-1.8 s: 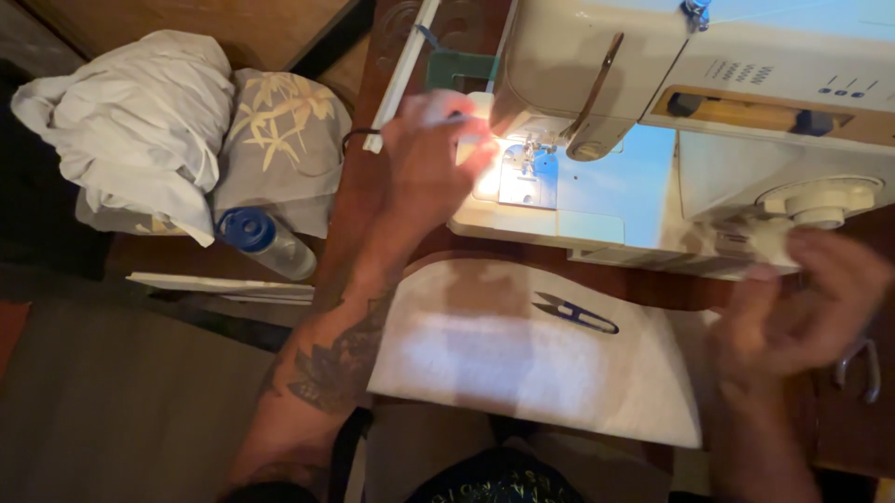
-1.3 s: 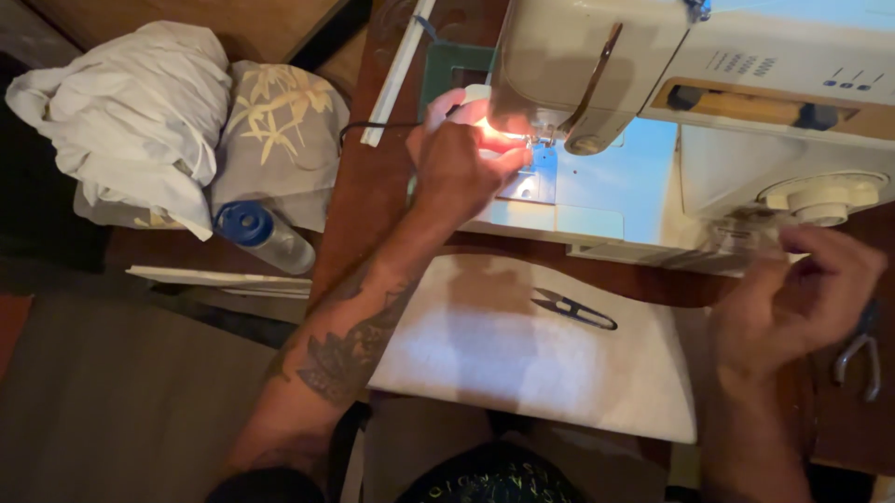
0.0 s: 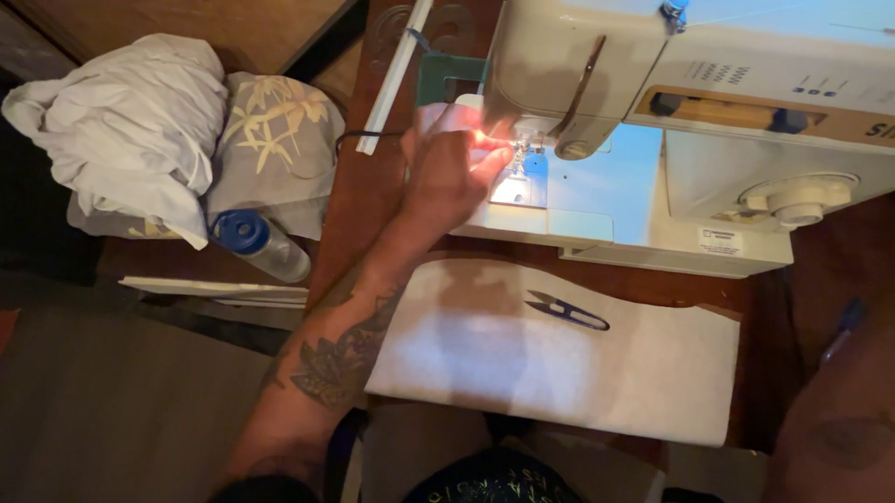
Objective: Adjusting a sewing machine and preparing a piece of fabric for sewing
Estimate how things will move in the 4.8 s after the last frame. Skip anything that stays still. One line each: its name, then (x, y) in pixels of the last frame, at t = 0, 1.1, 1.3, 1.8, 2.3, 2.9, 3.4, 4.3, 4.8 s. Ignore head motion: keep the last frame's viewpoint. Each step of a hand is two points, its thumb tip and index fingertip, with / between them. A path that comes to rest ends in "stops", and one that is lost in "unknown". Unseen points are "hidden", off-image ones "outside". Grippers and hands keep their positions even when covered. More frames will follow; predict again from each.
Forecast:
dark blue thread snips: (568, 310) (568, 310) (568, 310) (568, 310) (568, 310) (568, 310) (568, 310) (540, 306) (530, 199)
left hand: (510, 156)/(501, 155) (496, 138)/(474, 136) (509, 162)/(483, 142) (479, 140)/(468, 150) (468, 133)/(464, 144) (474, 130)/(457, 141) (476, 136)/(461, 144) (504, 159)/(495, 155) (498, 157)/(490, 158)
right hand: (846, 318)/(867, 305) (815, 344)/(819, 325) (814, 351)/(815, 332) (810, 376)/(805, 357) (821, 407)/(809, 382) (604, 160)/(606, 149) (596, 159)/(594, 141) (543, 313)/(548, 307) (531, 206)/(534, 202)

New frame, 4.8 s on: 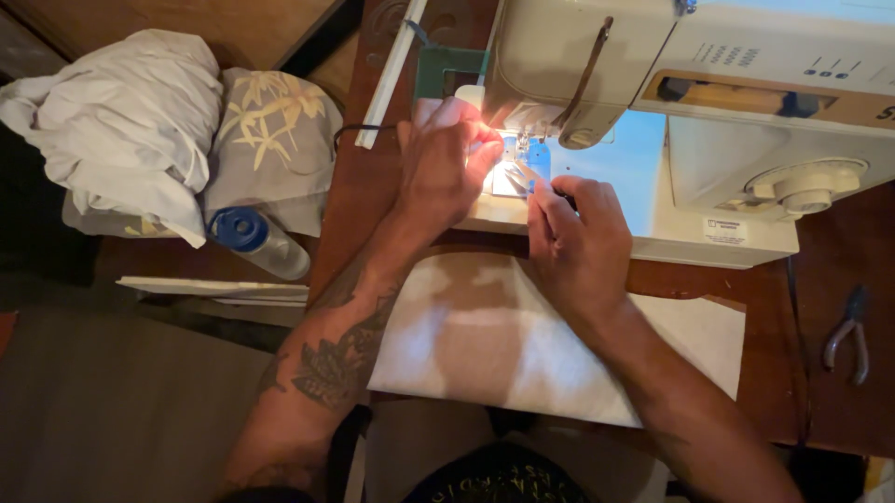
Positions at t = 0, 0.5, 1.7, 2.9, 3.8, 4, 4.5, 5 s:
dark blue thread snips: (536, 186) (534, 176) (508, 190) (624, 293) (762, 338) (800, 351) stops
white and brown curved fabric piece: (551, 344) (551, 344) (551, 344) (551, 344) (559, 352) (573, 355) (625, 347) (612, 344)
left hand: (502, 145)/(493, 147) (502, 145)/(493, 147) (517, 155)/(506, 152) (423, 120)/(419, 134) (506, 302)/(477, 275) (504, 297)/(484, 279) (534, 308)/(537, 301) (414, 377)/(411, 368)
right hand: (536, 194)/(540, 189) (533, 180)/(536, 181) (506, 202)/(503, 194) (641, 315)/(645, 302) (698, 343)/(742, 300) (707, 345)/(726, 350) (665, 228)/(683, 221) (730, 192)/(742, 180)

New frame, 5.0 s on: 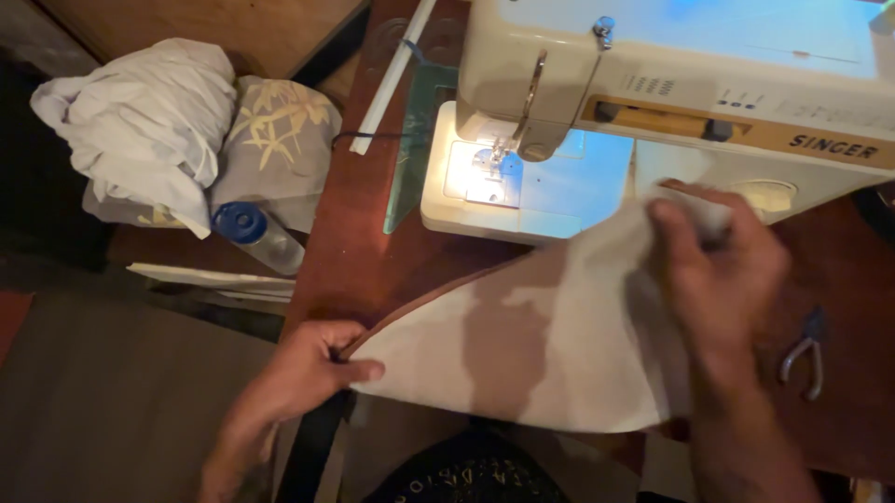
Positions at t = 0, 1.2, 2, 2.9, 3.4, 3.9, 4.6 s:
white and brown curved fabric piece: (545, 333) (516, 324) (477, 285) (455, 318) (477, 323) (442, 292) (435, 253)
left hand: (382, 364)/(381, 356) (404, 296)/(399, 291) (388, 226)/(363, 192) (379, 253)/(357, 255) (374, 261)/(360, 247) (338, 206)/(292, 263) (300, 172)/(289, 169)
right hand: (666, 203)/(678, 194) (592, 273)/(597, 280) (587, 270)/(615, 250) (533, 306)/(552, 290) (602, 316)/(613, 322) (543, 326)/(552, 328) (555, 344)/(556, 352)

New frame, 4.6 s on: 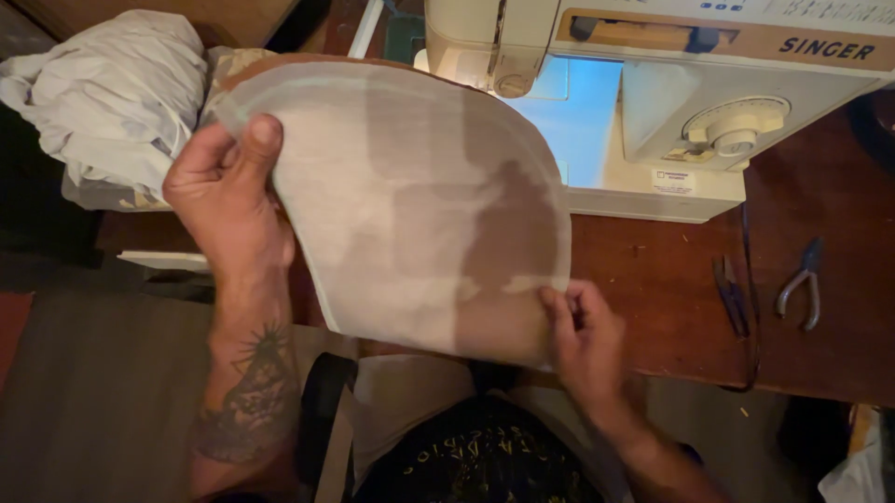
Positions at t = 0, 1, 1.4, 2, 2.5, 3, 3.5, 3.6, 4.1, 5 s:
white and brown curved fabric piece: (420, 210) (571, 283) (534, 316) (493, 290) (488, 281) stops
left hand: (267, 124)/(258, 126) (424, 370)/(412, 357) (321, 303)/(320, 309) (337, 187)/(329, 190) (584, 341)/(598, 278) (594, 339)/(602, 262) (525, 344)/(527, 252) (529, 341)/(525, 249) (538, 328)/(538, 239) (540, 430)/(524, 394)
right hand: (548, 296)/(550, 304) (684, 157)/(688, 178) (782, 224)/(786, 249) (661, 255)/(680, 268) (661, 254)/(682, 257) (635, 299)/(666, 249) outside outside outside (639, 336)/(643, 329)

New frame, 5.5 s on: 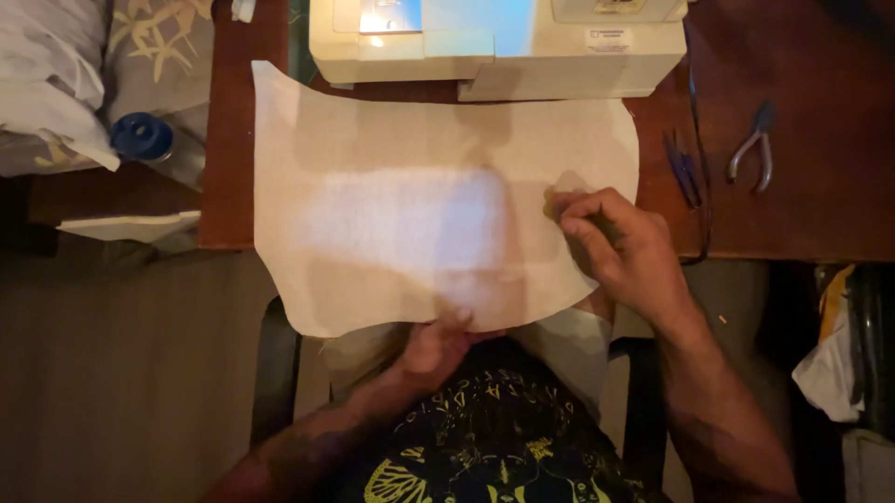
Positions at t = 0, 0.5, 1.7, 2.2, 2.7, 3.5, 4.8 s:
left hand: (482, 315)/(478, 290) (503, 299)/(499, 302) (507, 307)/(491, 288) (515, 297)/(498, 282) (514, 286)/(481, 267) (525, 294)/(501, 268) (516, 281)/(497, 250)
right hand: (562, 217)/(563, 215) (513, 282)/(515, 280) (496, 283)/(502, 285) (518, 283)/(524, 284) (499, 278)/(507, 279) (514, 274)/(517, 274) (521, 276)/(533, 269)

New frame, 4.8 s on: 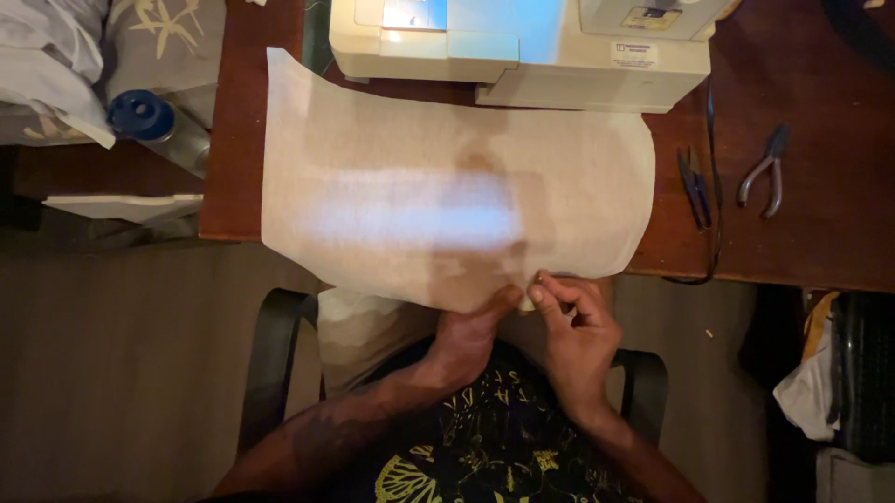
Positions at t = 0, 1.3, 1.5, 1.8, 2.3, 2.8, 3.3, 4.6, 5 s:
left hand: (521, 290)/(502, 257) (532, 306)/(504, 271) (533, 303)/(503, 268) (532, 304)/(501, 268) (528, 305)/(508, 275) (532, 303)/(512, 269) (525, 303)/(503, 258) (514, 291)/(485, 269) (501, 286)/(508, 300)
right hand: (528, 286)/(540, 280) (529, 286)/(541, 292) (527, 288)/(532, 291) (526, 281)/(526, 288) (525, 283)/(527, 293) (519, 283)/(522, 295) (520, 292)/(521, 289) (570, 268)/(579, 273) (594, 229)/(617, 202)

